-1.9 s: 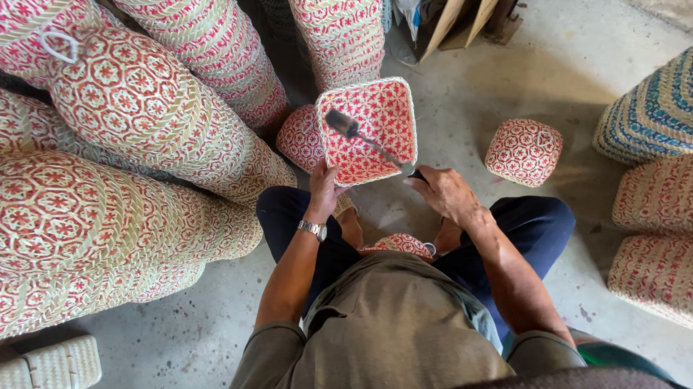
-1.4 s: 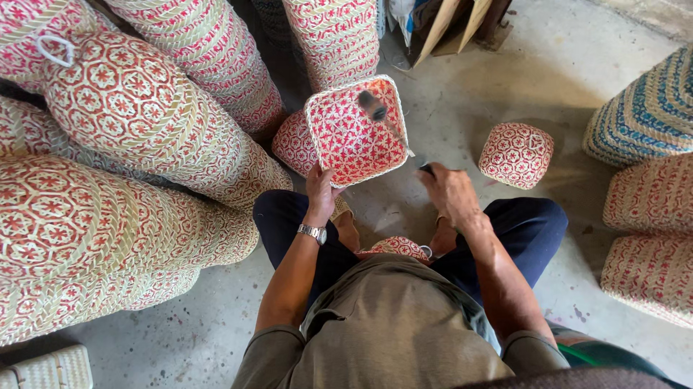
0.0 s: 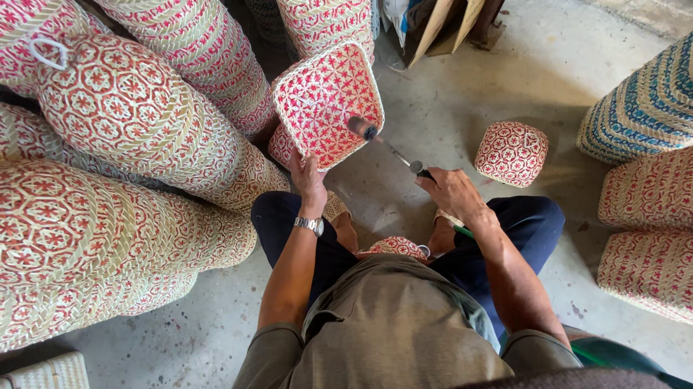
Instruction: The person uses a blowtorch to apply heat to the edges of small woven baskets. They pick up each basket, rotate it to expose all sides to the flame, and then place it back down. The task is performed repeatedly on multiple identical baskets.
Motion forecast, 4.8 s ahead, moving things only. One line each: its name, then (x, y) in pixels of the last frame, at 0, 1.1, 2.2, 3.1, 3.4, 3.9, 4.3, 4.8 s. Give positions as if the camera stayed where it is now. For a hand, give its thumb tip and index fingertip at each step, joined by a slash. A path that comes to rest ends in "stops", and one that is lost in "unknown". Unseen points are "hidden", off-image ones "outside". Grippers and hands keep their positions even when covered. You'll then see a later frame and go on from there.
gas blowtorch with green hose: (400, 157) (425, 132) (430, 138) (460, 110) (452, 112) (441, 143) (450, 115) (488, 70)
small red-patterned woven basket: (328, 106) (330, 119) (349, 124) (391, 160) (383, 146) (300, 111) (293, 117) (281, 124)
left hand: (312, 154)/(301, 141) (309, 159)/(304, 147) (322, 157)/(325, 154) (356, 168)/(329, 143) (381, 194)/(382, 187) (255, 138)/(270, 124) (259, 142)/(272, 129) (250, 133)/(264, 123)
right hand: (418, 181)/(431, 180) (442, 163)/(450, 172) (438, 173)/(449, 175) (443, 152)/(460, 160) (443, 148)/(455, 161) (459, 174)/(471, 193) (462, 155)/(469, 171) (485, 99)/(482, 117)

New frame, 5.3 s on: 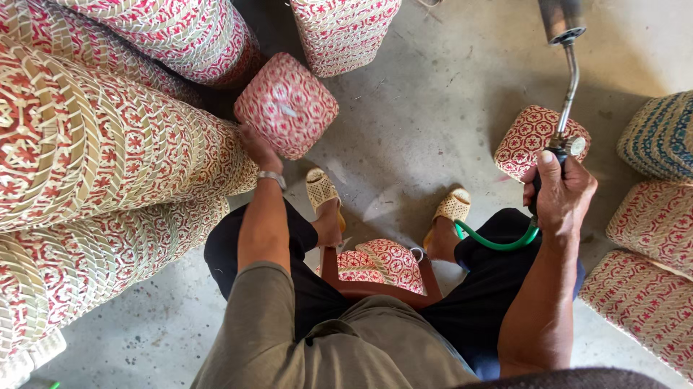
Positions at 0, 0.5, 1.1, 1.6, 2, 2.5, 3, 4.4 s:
gas blowtorch with green hose: (566, 109) (560, 106) (553, 106) (550, 102) (570, 96) (627, 100) (622, 105) (648, 107)
small red-patterned woven basket: (538, 140) (538, 140) (538, 140) (538, 140) (538, 140) (535, 138) (520, 146) (476, 153)
left hand: (242, 125)/(256, 126) (300, 116)/(274, 90) (287, 108)/(252, 91) (306, 114)/(276, 101) (476, 193)/(480, 171) (541, 171)/(576, 152) (542, 164)/(577, 144) (507, 151)/(505, 145)
right hand: (546, 150)/(534, 169) (540, 148)/(529, 168) (536, 146)/(525, 161) (529, 151)/(527, 161) (542, 148)/(551, 146) (594, 148)/(596, 156) (599, 151)/(597, 150) (615, 156)/(615, 160)

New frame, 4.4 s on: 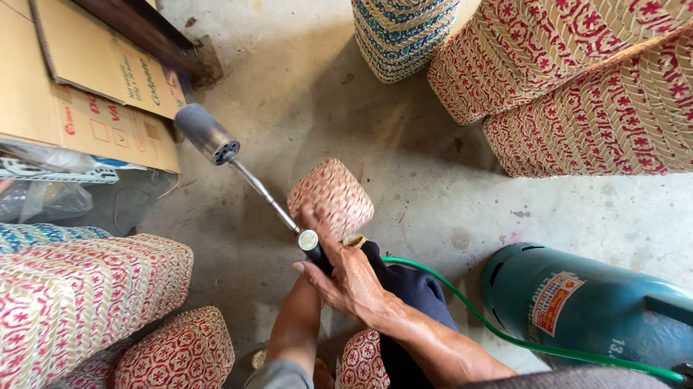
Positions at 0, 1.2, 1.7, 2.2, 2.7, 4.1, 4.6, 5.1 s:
gas blowtorch with green hose: (276, 206) (290, 221) (272, 241) (248, 267) (234, 317) outside outside outside
small red-patterned woven basket: (330, 200) (302, 369) (296, 384) outside outside outside outside outside
left hand: (323, 209)/(319, 205) outside outside outside outside outside outside outside
right hand: (299, 265)/(313, 250) (306, 267)/(319, 268) (295, 273)/(309, 280) (255, 283)/(273, 287) (228, 319)/(254, 328) outside outside outside

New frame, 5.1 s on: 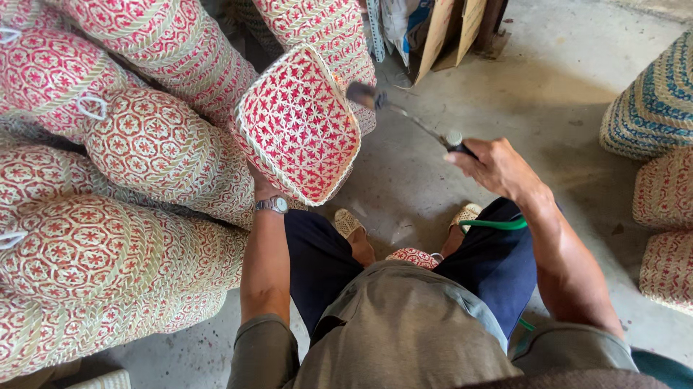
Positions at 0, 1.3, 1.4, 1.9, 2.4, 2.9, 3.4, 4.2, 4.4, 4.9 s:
gas blowtorch with green hose: (428, 130) (452, 88) (446, 95) (423, 128) (375, 161) (394, 156) (415, 147) (424, 143) (416, 135) (416, 161)
small red-patterned woven basket: (297, 125) (390, 180) (391, 184) (365, 162) (345, 162) (321, 159) (328, 156) (328, 145) (325, 143) (308, 132)
left hand: (255, 137)/(275, 124) (310, 170)/(322, 159) (331, 184)/(333, 167) (337, 181)/(335, 168) (328, 177)/(303, 171) (316, 181)/(281, 159) (308, 178)/(281, 160) (306, 179)/(297, 167) (307, 179)/(301, 169) (298, 174)/(289, 167)
right hand: (447, 158)/(464, 163) (439, 138)/(461, 143) (437, 140)/(461, 144) (440, 163)/(447, 170) (402, 192)/(408, 184) (427, 177)/(443, 175) (441, 169)/(455, 172) (445, 169)/(459, 174) (438, 164)/(454, 169) (443, 188)/(452, 189)

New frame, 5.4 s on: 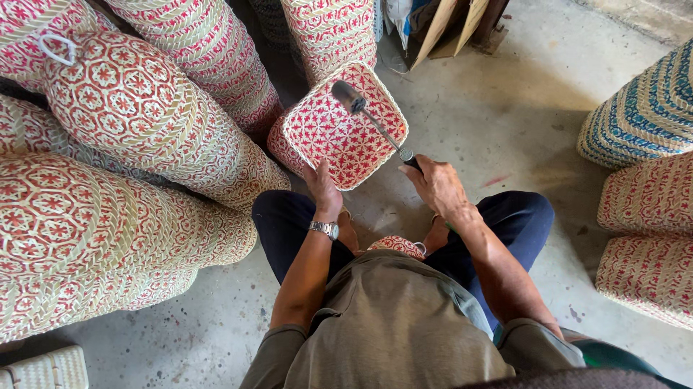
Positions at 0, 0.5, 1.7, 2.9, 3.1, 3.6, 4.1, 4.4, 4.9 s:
gas blowtorch with green hose: (386, 134) (391, 169) (390, 132) (407, 127) (389, 137) (405, 153) (380, 172) (376, 141) (445, 113)
small red-patterned woven basket: (344, 125) (336, 117) (350, 133) (360, 140) (359, 131) (327, 122) (326, 112) (352, 111) (356, 128)
left hand: (321, 158)/(314, 149) (309, 145)/(292, 134) (321, 165)/(327, 157) (331, 172)/(334, 168) (335, 171)/(332, 163) (319, 167)/(308, 163) (319, 162)/(295, 153) (328, 160)/(317, 148) (328, 166)/(327, 163)
right hand: (403, 171)/(416, 169) (416, 191)/(426, 193) (407, 168)/(417, 167) (428, 163)/(437, 164) (404, 172)/(418, 174) (416, 185)/(430, 187) (405, 193)/(411, 195) (397, 175)/(406, 170) (429, 150)/(447, 162)

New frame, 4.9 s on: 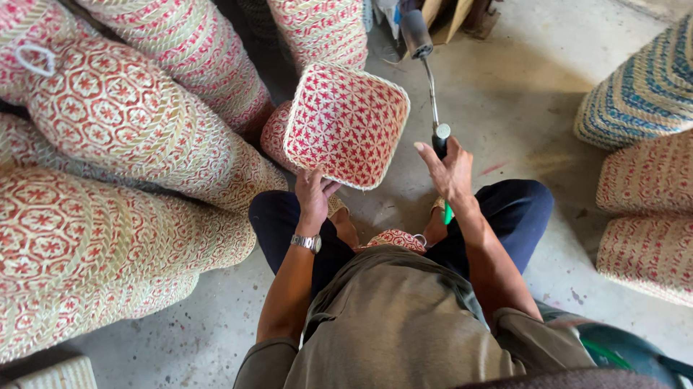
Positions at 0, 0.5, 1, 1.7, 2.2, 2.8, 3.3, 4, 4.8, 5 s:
gas blowtorch with green hose: (433, 106) (454, 101) (444, 112) (423, 129) (424, 129) (425, 139) (411, 155) (425, 130) (394, 127) (389, 133)
small red-patterned woven basket: (345, 125) (384, 156) (329, 133) (300, 130) (283, 124) (276, 100) (277, 93) (281, 95) (319, 121) (319, 117)
left hand: (319, 166)/(318, 163) (367, 207)/(350, 168) (311, 153)/(310, 156) (254, 135)/(261, 146) (221, 134)/(241, 132) (223, 139)/(245, 117) (225, 134)/(247, 112) (231, 112)/(246, 121) (292, 123)/(302, 118) (299, 123)/(307, 116)
right hand: (419, 145)/(439, 155) (435, 142)/(444, 152) (450, 148)/(459, 167) (441, 159)/(451, 168) (447, 162)/(458, 172) (444, 170)/(456, 179) (432, 183)/(449, 186) (441, 164)/(455, 173) (415, 165)/(433, 160) (413, 167)/(431, 162)

